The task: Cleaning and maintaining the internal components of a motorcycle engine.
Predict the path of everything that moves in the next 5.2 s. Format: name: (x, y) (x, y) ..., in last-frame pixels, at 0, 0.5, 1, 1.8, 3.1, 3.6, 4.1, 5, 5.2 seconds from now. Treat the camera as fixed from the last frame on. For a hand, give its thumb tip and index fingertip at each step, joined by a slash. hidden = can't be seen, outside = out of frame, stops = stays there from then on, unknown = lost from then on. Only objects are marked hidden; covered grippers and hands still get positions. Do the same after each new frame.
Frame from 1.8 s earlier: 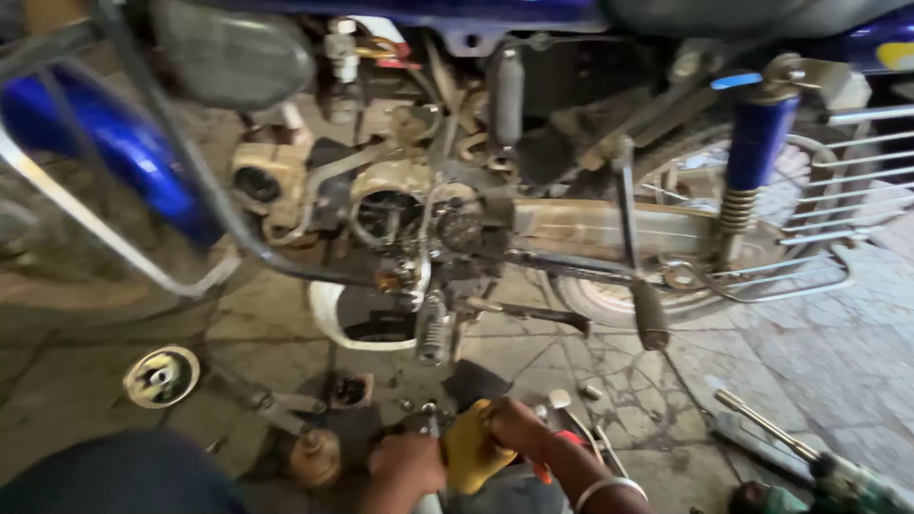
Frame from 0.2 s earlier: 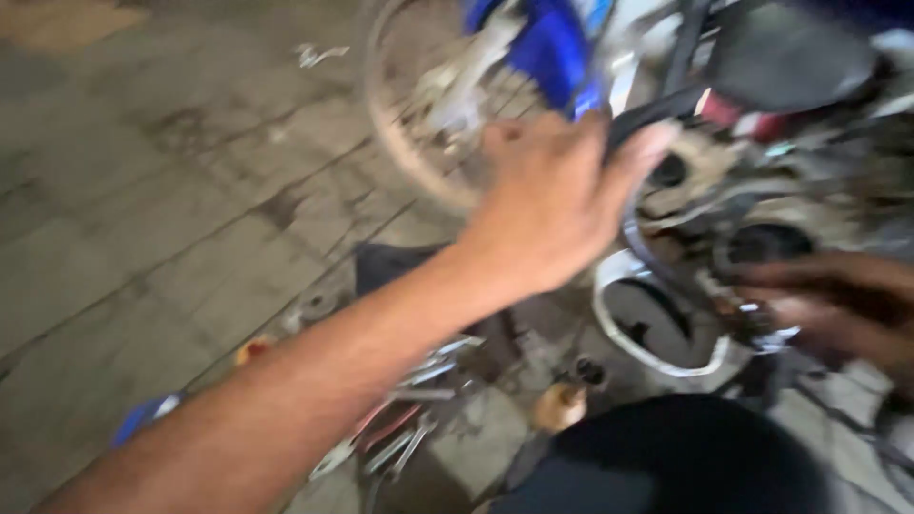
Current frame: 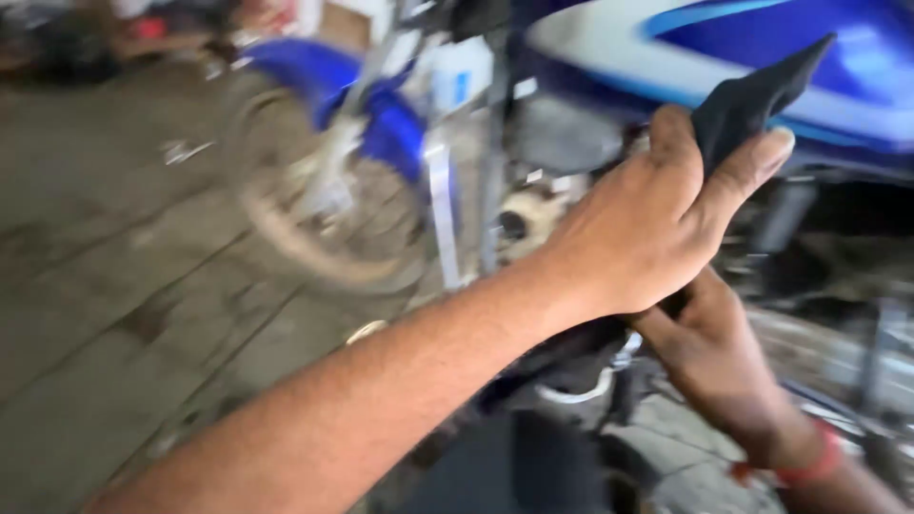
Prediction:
dark cloth rag: (721, 143) (742, 384) (746, 366) (698, 466) hidden hidden hidden hidden hidden
left hand: (755, 156)/(667, 162) (782, 204)/(753, 222) (772, 211)/(755, 236) (622, 117)/(584, 140) (596, 126)/(601, 142) (610, 128)/(610, 141) (617, 181)/(603, 191) (606, 290)/(639, 248) (615, 272)/(674, 242)
right hand: (622, 300)/(622, 263) (774, 337)/(737, 326) (840, 365)/(795, 370) (721, 419)/(714, 440) unknown

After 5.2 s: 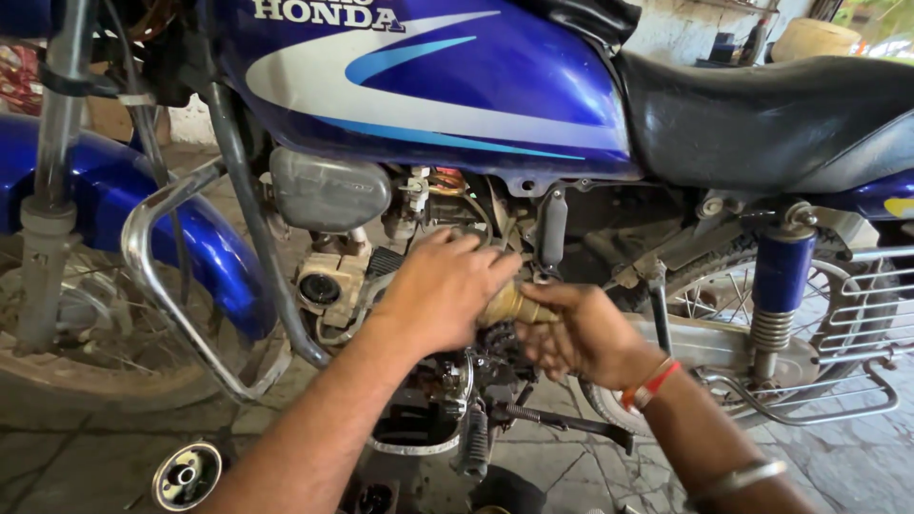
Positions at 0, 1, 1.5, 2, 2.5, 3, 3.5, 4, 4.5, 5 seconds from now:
dirty tan plastic bottle: (506, 303) (459, 320) (458, 292) (382, 263) (390, 257) (398, 255) (398, 255) (396, 234) (396, 230) (424, 234)
left hand: (467, 311)/(506, 267) (431, 346)/(467, 286) (439, 340)/(457, 272) (409, 280)/(391, 243) (415, 276)/(398, 240) (424, 265)/(405, 235) (423, 267)/(404, 236) (429, 245)/(394, 197) (424, 238)/(396, 203) (446, 243)/(400, 230)
right hand: (531, 279)/(526, 315) (497, 311)/(485, 319) (491, 297)/(484, 273) (452, 284)/(452, 270) (448, 226)/(451, 206) (437, 190)/(435, 188) (434, 186)/(438, 193) (445, 189)/(438, 205) (448, 179)/(443, 204) (448, 232)/(447, 210)

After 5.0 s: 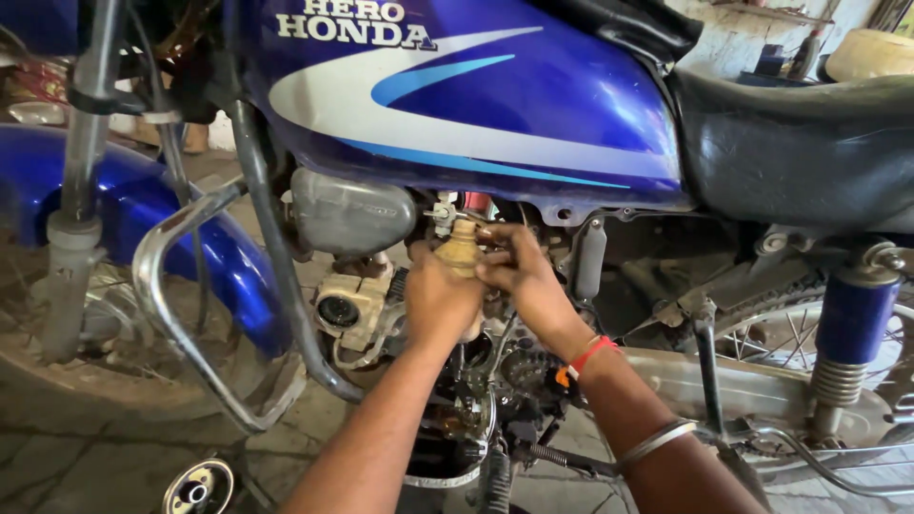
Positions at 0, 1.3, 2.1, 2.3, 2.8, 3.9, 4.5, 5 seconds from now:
dirty tan plastic bottle: (460, 261) (481, 276) (480, 271) (482, 272) (476, 272) stops
left hand: (483, 271)/(436, 255) (450, 213)/(431, 233) (510, 274)/(471, 277) (514, 278)/(484, 273) (506, 276)/(466, 270) (500, 274)/(465, 265) stops
right hand: (486, 261)/(485, 236) (469, 326)/(503, 280) (474, 327)/(506, 285) (474, 328)/(508, 283) (493, 324)/(514, 289) (546, 317)/(545, 316) stops

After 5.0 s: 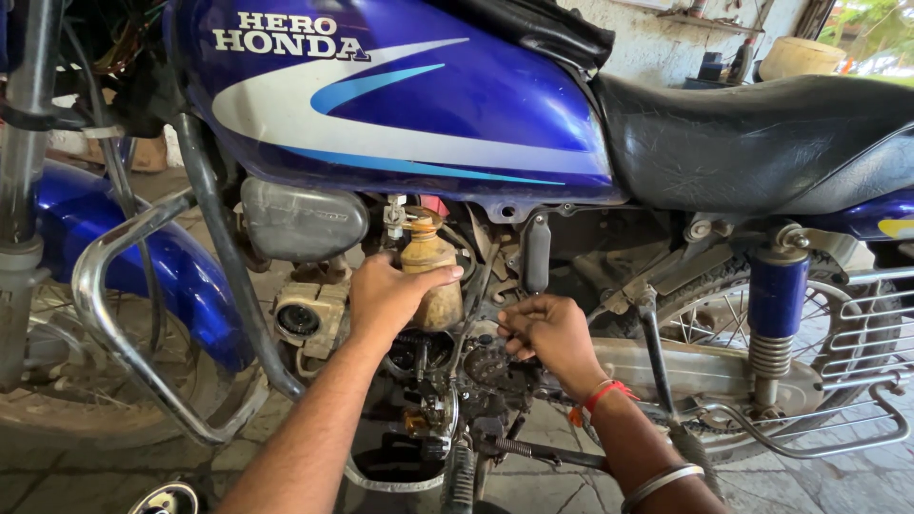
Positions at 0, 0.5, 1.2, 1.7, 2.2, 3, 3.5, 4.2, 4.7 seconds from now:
dark cloth rag: hidden hidden hidden hidden hidden (655, 343) (651, 304) (613, 304) (621, 328)
dirty tan plastic bottle: (431, 277) (434, 279) (434, 272) (445, 282) (452, 303) (450, 276) (448, 284) (443, 277) (444, 284)
left hand: (455, 275)/(423, 270) (457, 277)/(425, 272) (456, 266)/(419, 265) (460, 285)/(427, 278) (458, 278)/(429, 272) (475, 277)/(437, 275) (473, 283)/(439, 276) (468, 273)/(438, 264) (464, 277)/(435, 272)
right hand: (505, 315)/(504, 317) (504, 317)/(504, 321) (477, 509)/(484, 503) unknown

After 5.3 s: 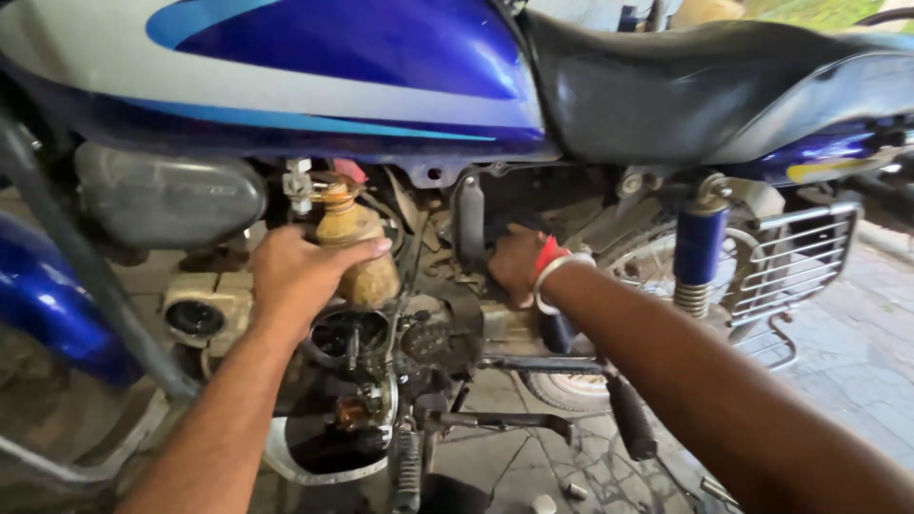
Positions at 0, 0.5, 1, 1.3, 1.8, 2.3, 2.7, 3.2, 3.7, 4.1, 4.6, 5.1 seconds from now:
dark cloth rag: (540, 278) (530, 250) (563, 250) (543, 253) (553, 258) (558, 241) (553, 264) (539, 254) (530, 273) (517, 247) (508, 320) (518, 299)
right hand: (529, 304)/(519, 278) (530, 274)/(558, 239) (548, 257)/(594, 251) (528, 259)/(553, 259) (540, 259)/(558, 258) (540, 259)/(555, 262) (522, 257)/(543, 254) (514, 240)/(524, 213) (509, 255)/(523, 205) (510, 199)/(504, 199) (517, 306)/(522, 275) (527, 312)/(516, 271)

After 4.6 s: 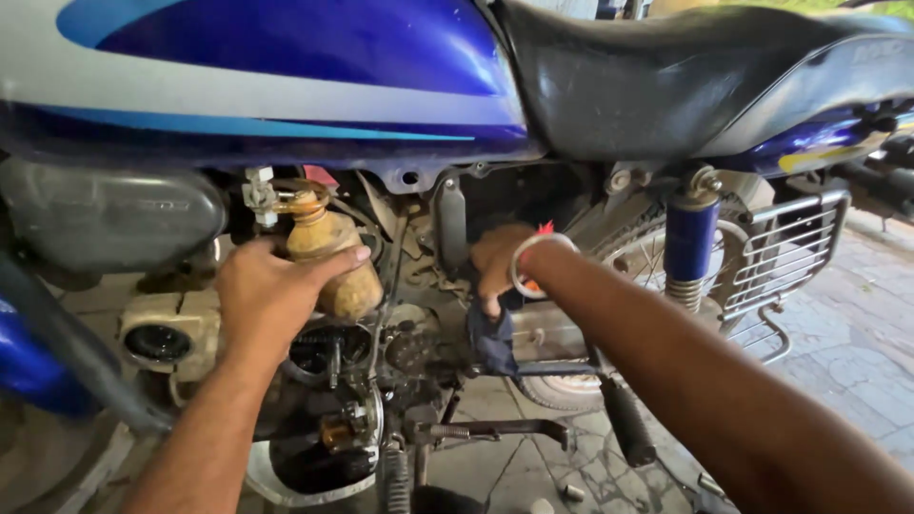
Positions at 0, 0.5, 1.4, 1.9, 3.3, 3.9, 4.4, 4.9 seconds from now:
dark cloth rag: (493, 331) (502, 308) (519, 228) (511, 223) (474, 271) (480, 203) stops
left hand: (360, 255)/(320, 255) (359, 254)/(321, 247) (357, 256)/(318, 253) (357, 256)/(319, 253) (344, 262)/(305, 264) (334, 266)/(292, 292) (338, 257)/(299, 278) (341, 263)/(319, 248)
right hand: (501, 316)/(505, 283) (513, 321)/(500, 279) (553, 262)/(551, 243) (536, 234)/(531, 215) (477, 266)/(458, 229) (520, 184)/(511, 171) (535, 186)/(517, 174) (538, 181)/(523, 182)

